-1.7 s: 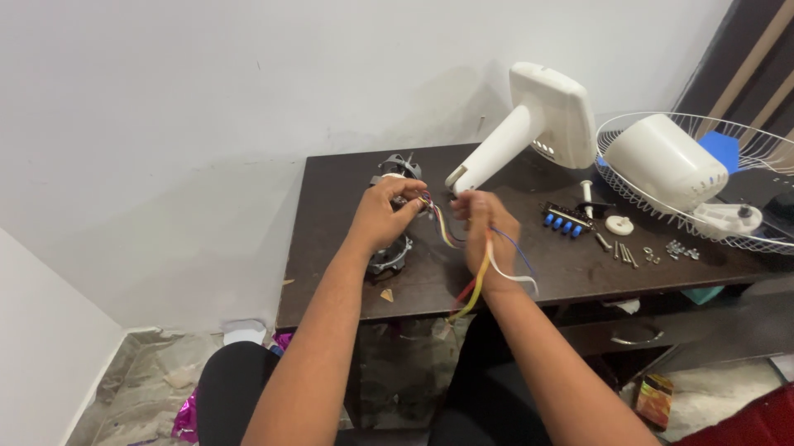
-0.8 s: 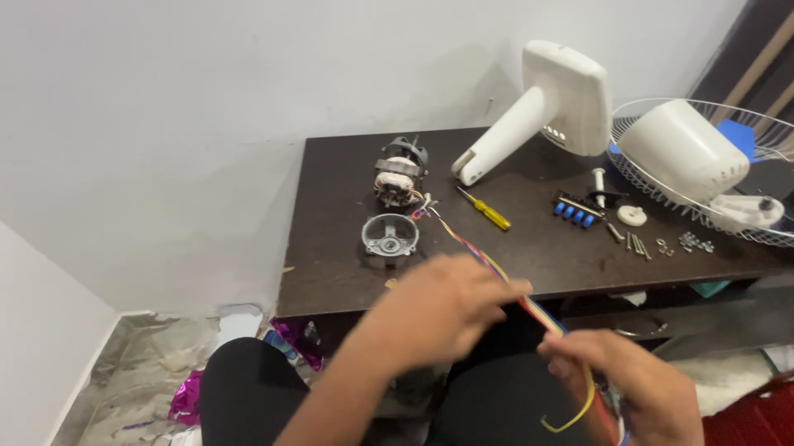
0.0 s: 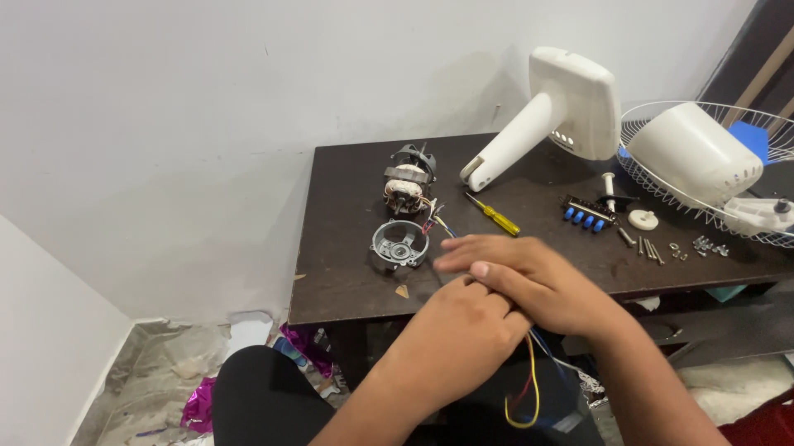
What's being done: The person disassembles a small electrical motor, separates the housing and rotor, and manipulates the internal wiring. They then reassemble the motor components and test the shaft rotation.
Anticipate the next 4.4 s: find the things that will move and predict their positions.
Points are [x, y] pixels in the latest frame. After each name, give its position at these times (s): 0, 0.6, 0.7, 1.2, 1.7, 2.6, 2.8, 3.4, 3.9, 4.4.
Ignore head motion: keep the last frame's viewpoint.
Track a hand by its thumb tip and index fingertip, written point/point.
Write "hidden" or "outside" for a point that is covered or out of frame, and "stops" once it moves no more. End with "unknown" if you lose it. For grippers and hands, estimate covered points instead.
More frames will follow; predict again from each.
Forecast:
grey metal motor end cap: [399, 245] [399, 245] [399, 245] [399, 245] [399, 245] [399, 245] [393, 246] [375, 226] [386, 231] [380, 233]
bundle of coloured wires: [532, 344] [521, 325] [521, 324] [451, 275] [432, 235] [462, 204] [463, 178] [440, 200] [410, 226] [429, 210]
left hand: [509, 331]/[514, 322] [505, 308]/[517, 288] [504, 305]/[516, 289] [443, 272]/[437, 255] [428, 233]/[432, 226] [396, 238]/[373, 206] [420, 280]/[370, 204] [402, 253]/[357, 188] [404, 257]/[372, 190] [408, 265]/[363, 189]
right hand: [484, 264]/[454, 275] [506, 253]/[478, 282] [510, 258]/[473, 277] [468, 266]/[471, 267] [437, 240]/[427, 229] [474, 213]/[464, 202] [477, 177]/[458, 174] [448, 198]/[442, 191] [420, 227]/[419, 217] [438, 210]/[440, 206]

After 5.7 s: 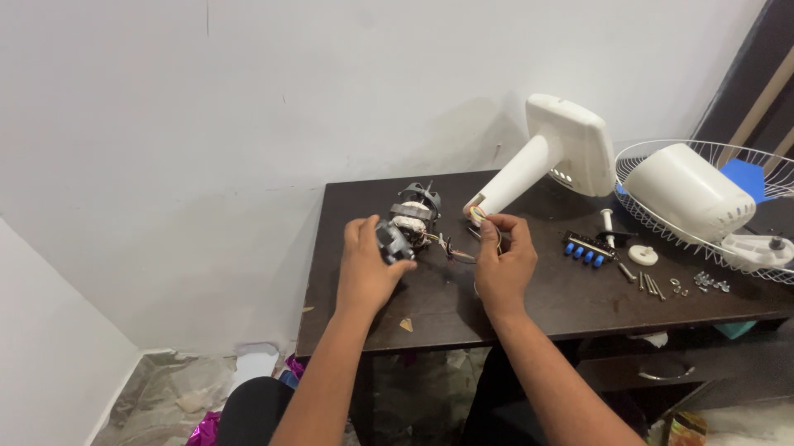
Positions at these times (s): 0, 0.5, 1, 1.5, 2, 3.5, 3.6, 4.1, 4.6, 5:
electric fan motor: [414, 213] [414, 213] [414, 213] [417, 207] [415, 209] [420, 229] stops
grey metal motor end cap: [393, 243] [411, 227] [412, 229] [414, 233] [414, 234] [416, 231] [416, 232] [420, 231] [417, 231] [433, 219]
bundle of coloured wires: [473, 225] [456, 242] [439, 245] [446, 241] [441, 246] [451, 244] [450, 245] [449, 240] [449, 238] [457, 262]
left hand: [413, 265]/[372, 216] [418, 252]/[388, 213] [424, 250]/[385, 212] [420, 256]/[395, 208] [422, 256]/[394, 209] [435, 252]/[401, 202] [436, 253]/[400, 201] [407, 215]/[397, 197] [414, 221]/[416, 211] [437, 265]/[405, 194]
right hand: [485, 221]/[489, 221] [470, 234]/[462, 228] [432, 250]/[441, 239] [442, 241]/[446, 242] [440, 224]/[435, 236] [454, 216]/[451, 223] [451, 216]/[450, 220] [432, 225]/[447, 213] [434, 226]/[446, 209] [460, 211]/[452, 211]

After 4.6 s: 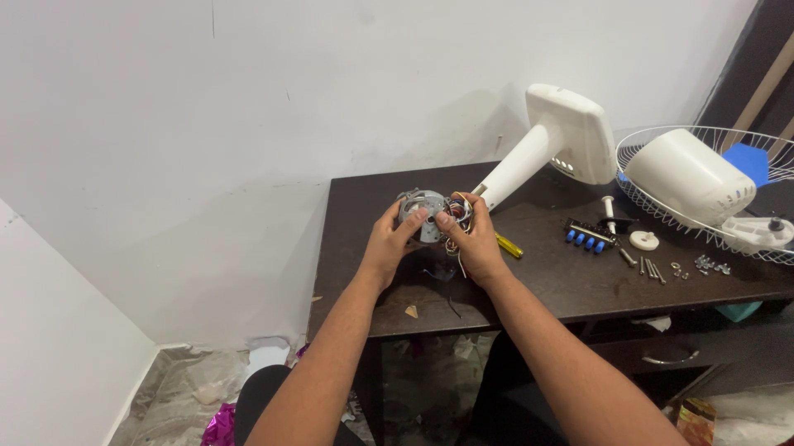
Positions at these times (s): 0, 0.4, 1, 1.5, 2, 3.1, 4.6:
electric fan motor: [429, 218] [431, 222] [416, 218] [416, 214] [408, 212] [403, 212] [397, 205]
grey metal motor end cap: [426, 217] [442, 204] [430, 211] [436, 203] [429, 205] [414, 211] [412, 205]
bundle of coloured wires: [457, 225] [465, 249] [449, 259] [469, 242] stops
left hand: [422, 211]/[422, 201] [445, 254]/[411, 185] [442, 243]/[415, 197] [445, 240]/[414, 194] [434, 234]/[406, 191] [422, 219]/[404, 194] [420, 212]/[398, 189]
right hand: [441, 215]/[452, 198] [466, 200]/[459, 201] [442, 217]/[445, 187] [429, 220]/[453, 193] [426, 223]/[450, 193] [415, 242]/[433, 205] outside

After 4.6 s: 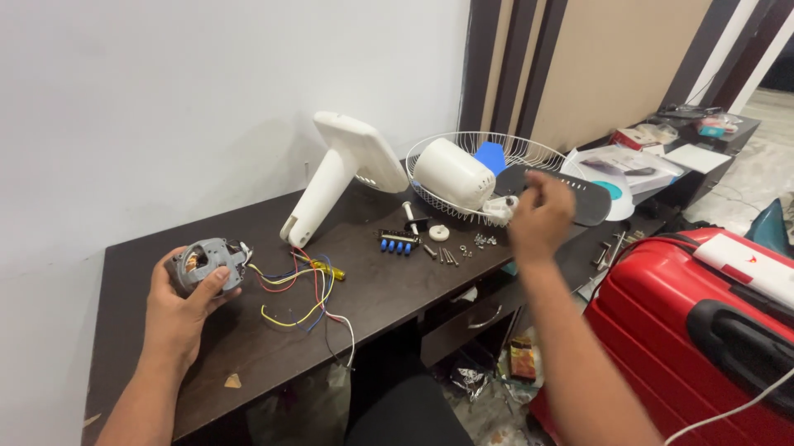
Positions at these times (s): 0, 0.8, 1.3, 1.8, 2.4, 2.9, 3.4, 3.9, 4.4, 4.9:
electric fan motor: [196, 269] [188, 278] [185, 275] [181, 276] [188, 277] [189, 276] [188, 276] [190, 277] [199, 280] [201, 283]
grey metal motor end cap: [212, 265] [214, 270] [206, 266] [203, 268] [214, 267] [213, 267] [214, 266] [218, 269] [227, 273] [230, 276]
black plastic gearbox housing: hidden [468, 159] [232, 268] [230, 263] [244, 264] [233, 266] [241, 264] [255, 278] stops
left hand: [222, 271]/[192, 251] [226, 278]/[194, 253] [219, 278]/[189, 255] [221, 280]/[192, 252] [229, 282]/[198, 251] [226, 282]/[196, 251] [227, 283]/[195, 250] [227, 282]/[195, 251] [245, 293]/[209, 253] [251, 299]/[211, 256]
right hand: [535, 192]/[529, 181] [457, 178]/[475, 147] [239, 289]/[221, 242] [251, 282]/[241, 238] [237, 279]/[249, 240] [238, 292]/[218, 265] [239, 282]/[256, 231] [263, 256]/[265, 260] [261, 255]/[267, 273] [257, 257]/[270, 277]

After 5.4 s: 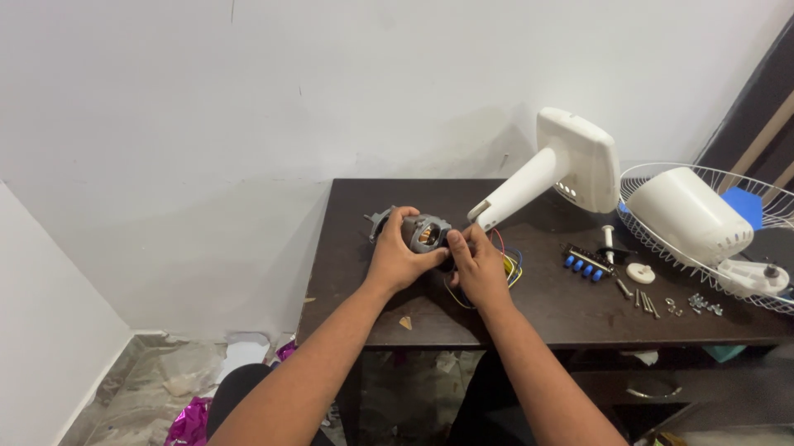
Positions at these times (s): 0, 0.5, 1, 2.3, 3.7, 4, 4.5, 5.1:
electric fan motor: [407, 229] [402, 229] [400, 227] [398, 223] [393, 216] [409, 222] [417, 225] [410, 220]
grey metal motor end cap: [428, 233] [421, 231] [418, 229] [413, 225] [420, 231] [434, 240] [439, 251] [437, 240]
black plastic gearbox housing: [449, 248] [442, 245] [439, 238] [437, 235] [440, 255] [439, 262] [442, 266] [450, 257]
left hand: [447, 255]/[416, 217] [434, 247]/[413, 214] [431, 242]/[413, 212] [422, 238]/[412, 212] [429, 256]/[416, 209] [435, 264]/[437, 219] [433, 262]/[449, 226] [436, 263]/[439, 218]
right hand: [452, 233]/[456, 248] [464, 232]/[453, 239] [435, 249]/[445, 230] [418, 265]/[448, 217] [413, 285]/[451, 210] [421, 285]/[450, 210] [433, 283]/[461, 206] [435, 272]/[461, 211]

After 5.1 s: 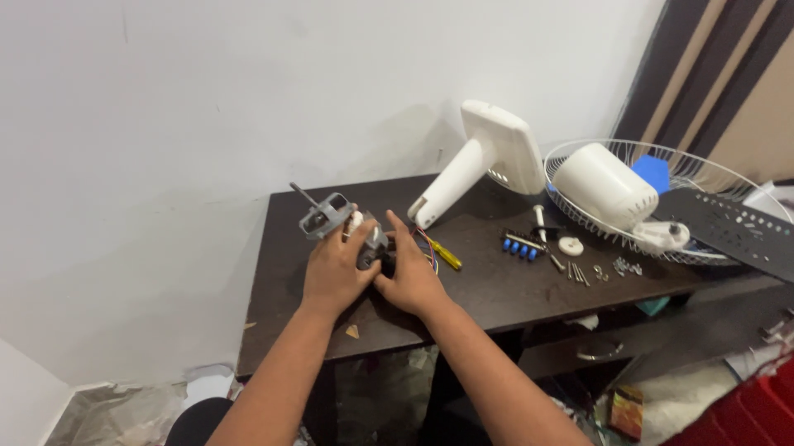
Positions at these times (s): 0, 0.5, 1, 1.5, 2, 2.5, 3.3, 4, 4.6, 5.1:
electric fan motor: [344, 227] [330, 231] [320, 230] [324, 232] [329, 233] [328, 232] [323, 228] [322, 232] stops
grey metal motor end cap: [372, 243] [357, 240] [345, 232] [348, 236] [354, 237] [352, 238] [346, 232] [347, 236] [347, 235] [350, 243]
black plastic gearbox housing: [388, 258] [384, 259] [374, 250] [373, 255] [380, 258] [378, 258] [369, 252] [367, 255] [374, 253] [376, 254]
left hand: [376, 265]/[371, 222] [366, 257]/[345, 217] [359, 248]/[329, 210] [361, 249]/[335, 213] [367, 251]/[340, 214] [368, 249]/[338, 211] [357, 244]/[334, 212] [352, 235]/[333, 214] [352, 235]/[320, 216] [335, 229]/[320, 219]
right hand: [375, 275]/[394, 212] [369, 280]/[383, 225] [360, 278]/[376, 230] [358, 279]/[377, 234] [363, 285]/[382, 240] [361, 284]/[382, 237] [356, 278]/[376, 237] [358, 276]/[377, 240] stops

